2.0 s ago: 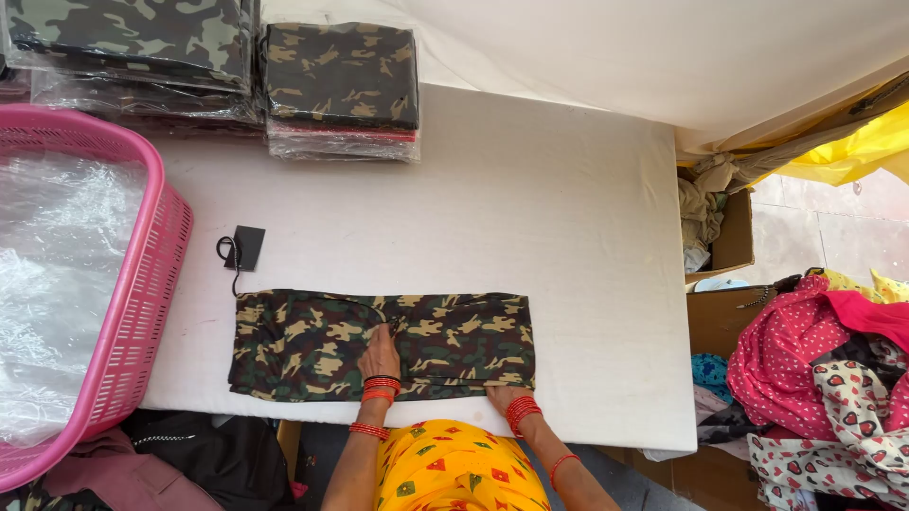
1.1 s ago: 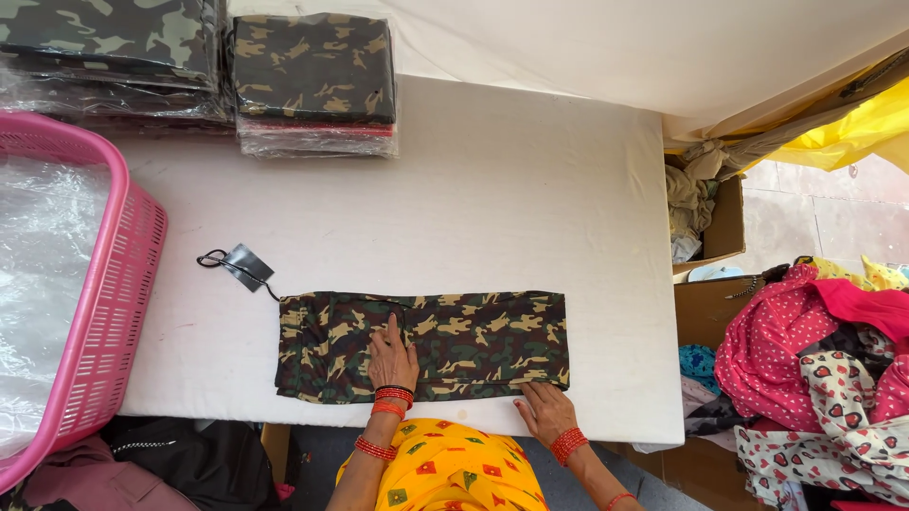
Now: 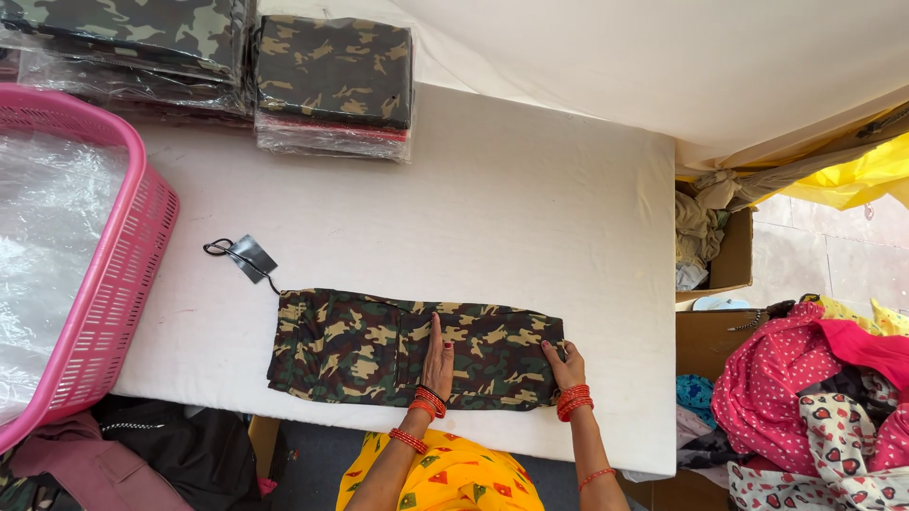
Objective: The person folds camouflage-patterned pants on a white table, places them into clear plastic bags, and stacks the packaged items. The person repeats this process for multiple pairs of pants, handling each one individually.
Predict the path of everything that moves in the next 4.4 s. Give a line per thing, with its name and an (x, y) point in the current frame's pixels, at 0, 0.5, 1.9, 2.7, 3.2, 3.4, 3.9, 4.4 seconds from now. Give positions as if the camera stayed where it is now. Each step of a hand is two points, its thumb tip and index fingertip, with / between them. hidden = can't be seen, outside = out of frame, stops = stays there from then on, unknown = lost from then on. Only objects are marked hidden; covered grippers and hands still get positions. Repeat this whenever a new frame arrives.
camouflage pants: (419, 352) (463, 361) (394, 344) stops
left hand: (450, 344)/(433, 312) (484, 350)/(484, 320) (412, 344)/(409, 309) (312, 272)/(253, 274) (311, 271)/(262, 255) (307, 261)/(277, 243) (401, 347)/(421, 318) (368, 307)/(350, 286)
right hand: (545, 342)/(556, 341) (584, 338)/(577, 330) (418, 339)/(437, 304) (448, 376)/(460, 347) (446, 376)/(458, 348) (446, 376)/(457, 347) (446, 376)/(457, 347) (449, 355)/(478, 351)

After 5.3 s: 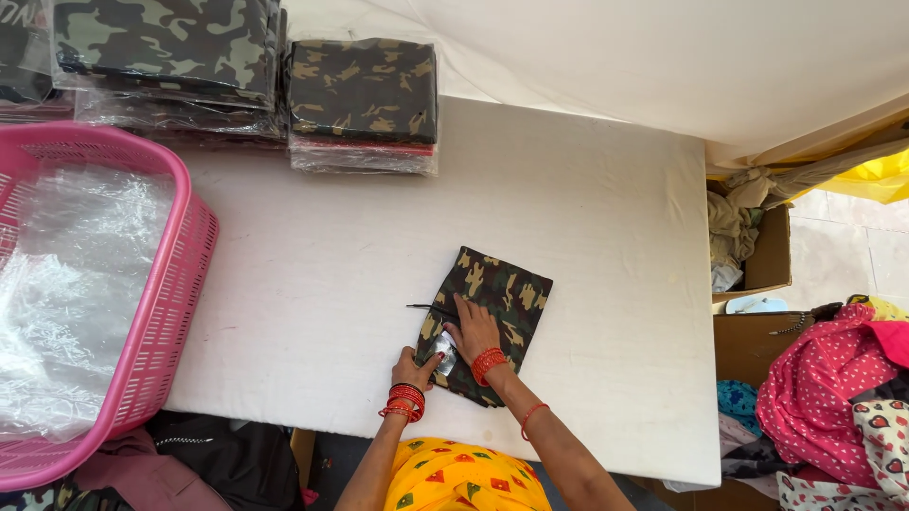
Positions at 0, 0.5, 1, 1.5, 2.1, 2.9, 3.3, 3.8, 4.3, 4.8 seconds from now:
camouflage pants: (483, 325) (489, 327) (486, 326) (484, 330) (499, 343) stops
left hand: (444, 355)/(423, 358) (448, 351)/(426, 322) (467, 365)/(464, 332) (440, 353)/(420, 337) (472, 383)/(462, 379) (166, 268)/(162, 244) (181, 255)/(157, 242) (184, 247)/(181, 222) (163, 267)/(154, 258) (159, 236)/(147, 241)
right hand: (448, 323)/(453, 296) (498, 317)/(518, 292) (518, 323)/(547, 297) (506, 362)/(543, 349) (538, 357)/(559, 334) (547, 399)/(566, 387) (546, 407)/(568, 400) (538, 407)/(561, 400) stops

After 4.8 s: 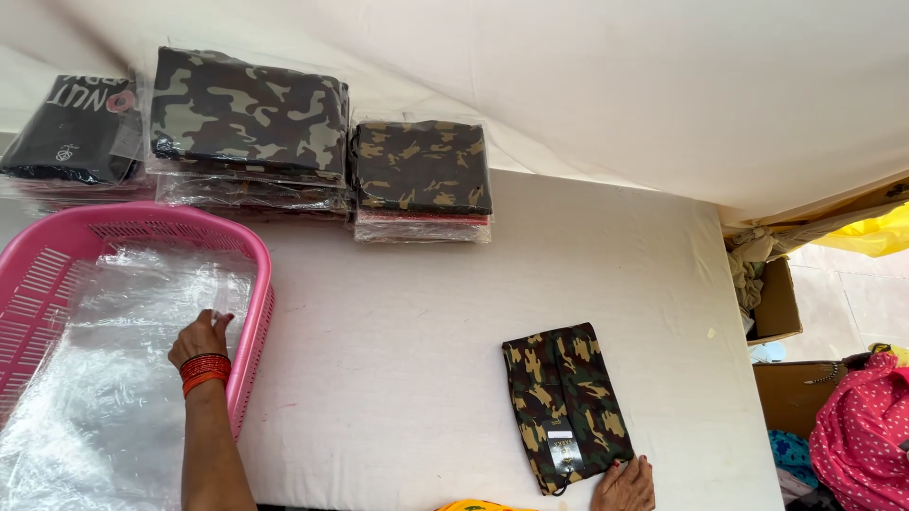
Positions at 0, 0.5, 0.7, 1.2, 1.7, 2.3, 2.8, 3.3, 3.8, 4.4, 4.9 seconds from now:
camouflage pants: (565, 405) (565, 405) (565, 405) (565, 405) (580, 397) (592, 400) stops
clear plastic bag: (135, 366) (314, 308) (364, 316) (415, 342) (429, 349) (417, 354) (422, 362) (457, 398) (426, 408) (435, 433) (404, 434)
left hand: (228, 317)/(213, 323) (370, 330)/(401, 309) (438, 374)/(458, 373) (467, 419)/(471, 412) (538, 402)/(488, 392) (516, 407)/(505, 392) (487, 410)/(487, 407) (508, 401)/(514, 396) (517, 392)/(516, 383) (540, 406)/(533, 387) (565, 361)/(565, 356)
right hand: (618, 459)/(637, 454) (621, 453)/(641, 448) (624, 450)/(645, 441) (629, 417)/(637, 407) (616, 410)/(632, 394) (531, 417)/(524, 388) (536, 395)/(520, 363) (519, 401)/(521, 361) (521, 428)/(540, 381) (528, 418)/(532, 403) (499, 449)/(490, 444)

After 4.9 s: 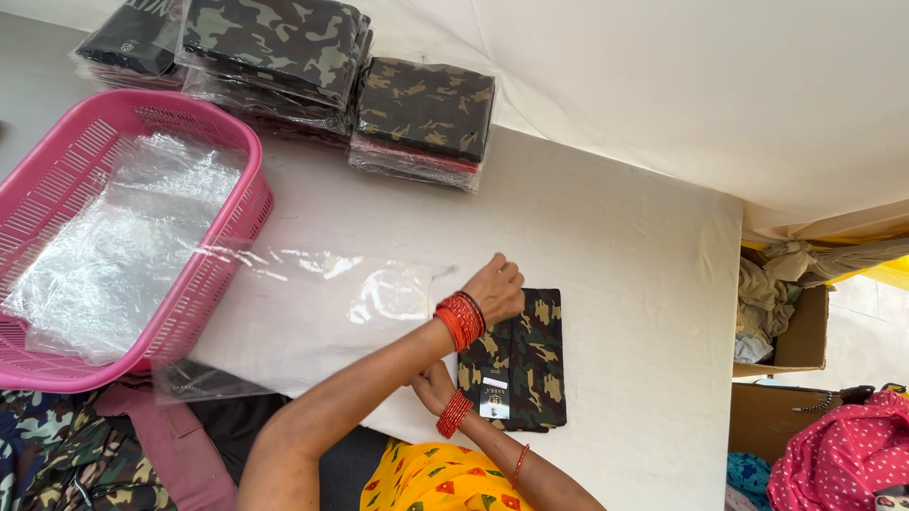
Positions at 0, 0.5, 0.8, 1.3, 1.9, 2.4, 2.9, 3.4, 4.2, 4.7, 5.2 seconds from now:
camouflage pants: (513, 358) (513, 358) (513, 358) (509, 354) (504, 353) (501, 348) (499, 340) (496, 342) (535, 356) (496, 337) (474, 334)
clear plastic bag: (313, 321) (318, 332) (355, 314) (356, 332) (354, 355) (360, 371) (358, 366) (332, 351) (384, 252) (386, 299) (389, 305)
left hand: (481, 301)/(479, 295) (439, 342)/(429, 313) (434, 338)/(407, 296) (421, 359)/(425, 355) (438, 392)/(452, 376) (462, 389)/(461, 377) (439, 389)/(463, 376) (385, 374)/(390, 346) (428, 329)/(428, 330) (434, 356)/(465, 328) (444, 365)/(454, 348)
right hand: (405, 369)/(401, 364) (414, 361)/(421, 342) (412, 359)/(423, 344) (516, 364)/(536, 346) (514, 381)/(524, 361) (478, 377)/(522, 359) (477, 392)/(510, 360) (477, 383)/(501, 363) (547, 383)/(552, 370) (517, 383)/(515, 360) (510, 391)/(499, 366)

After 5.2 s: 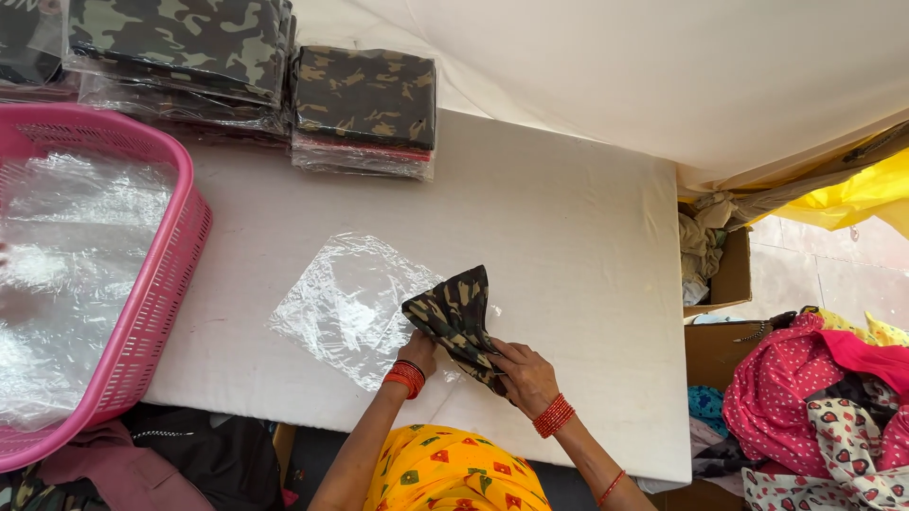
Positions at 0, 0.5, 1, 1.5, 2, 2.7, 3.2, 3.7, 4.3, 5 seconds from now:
camouflage pants: (459, 326) (465, 341) (473, 335) (430, 320) (428, 331) (429, 324) (392, 297) (406, 297) (416, 298) (407, 305)
clear plastic bag: (362, 308) (353, 294) (413, 280) (403, 285) (398, 306) (399, 302) (397, 300) (412, 303) (421, 308) (414, 314)
left hand: (427, 359)/(435, 340) (416, 336)/(439, 299) (450, 366)/(481, 329) (471, 378)/(498, 339) (449, 368)/(469, 332) (451, 372)/(471, 328) (461, 361)/(472, 325) (481, 368)/(498, 333) (474, 373)/(467, 335) (427, 414)/(443, 402)
right hand: (503, 375)/(489, 354) (512, 386)/(496, 376) (523, 383)/(509, 364) (477, 373)/(474, 358) (475, 347)/(476, 312) (467, 369)/(483, 350) (433, 338)/(442, 318) (451, 355)/(448, 330) (503, 325)/(513, 302) (494, 310)/(499, 308)

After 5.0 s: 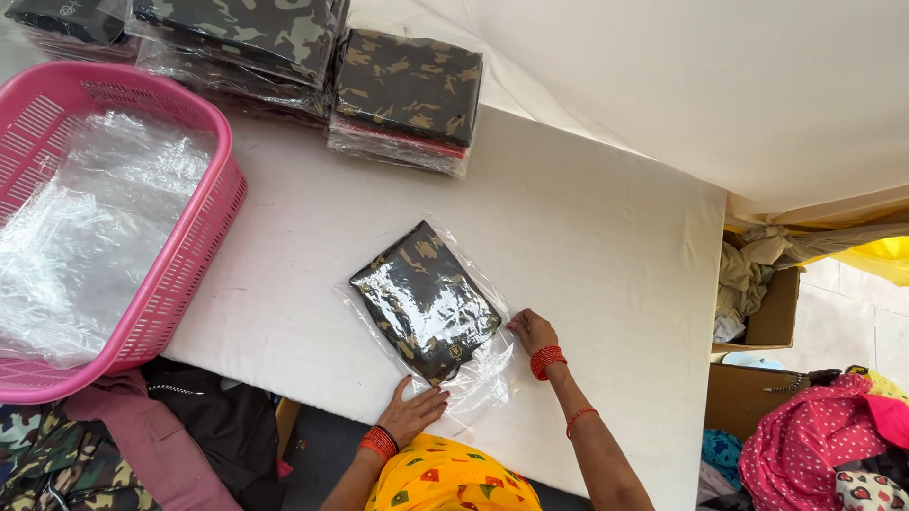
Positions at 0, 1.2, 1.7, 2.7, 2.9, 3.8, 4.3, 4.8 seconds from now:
camouflage pants: (425, 302) (470, 304) (469, 295) (444, 325) (438, 321) (440, 318) (438, 320) (448, 322)
clear plastic bag: (430, 312) (467, 319) (469, 298) (444, 328) (438, 324) (440, 318) (438, 320) (448, 323)
left hand: (429, 415)/(446, 405) (399, 363)/(399, 362) (393, 333)/(389, 327) (375, 294)/(353, 273) (428, 334)/(410, 301) (462, 237)/(453, 239) (468, 243)/(467, 238) (423, 342)/(391, 324)
right hand: (512, 322)/(517, 320) (514, 382)/(511, 382) (521, 369)/(521, 368) (440, 380)/(433, 374) (450, 326)/(453, 294) (495, 332)/(502, 303) (495, 333)/(503, 305) (502, 338)/(508, 309)

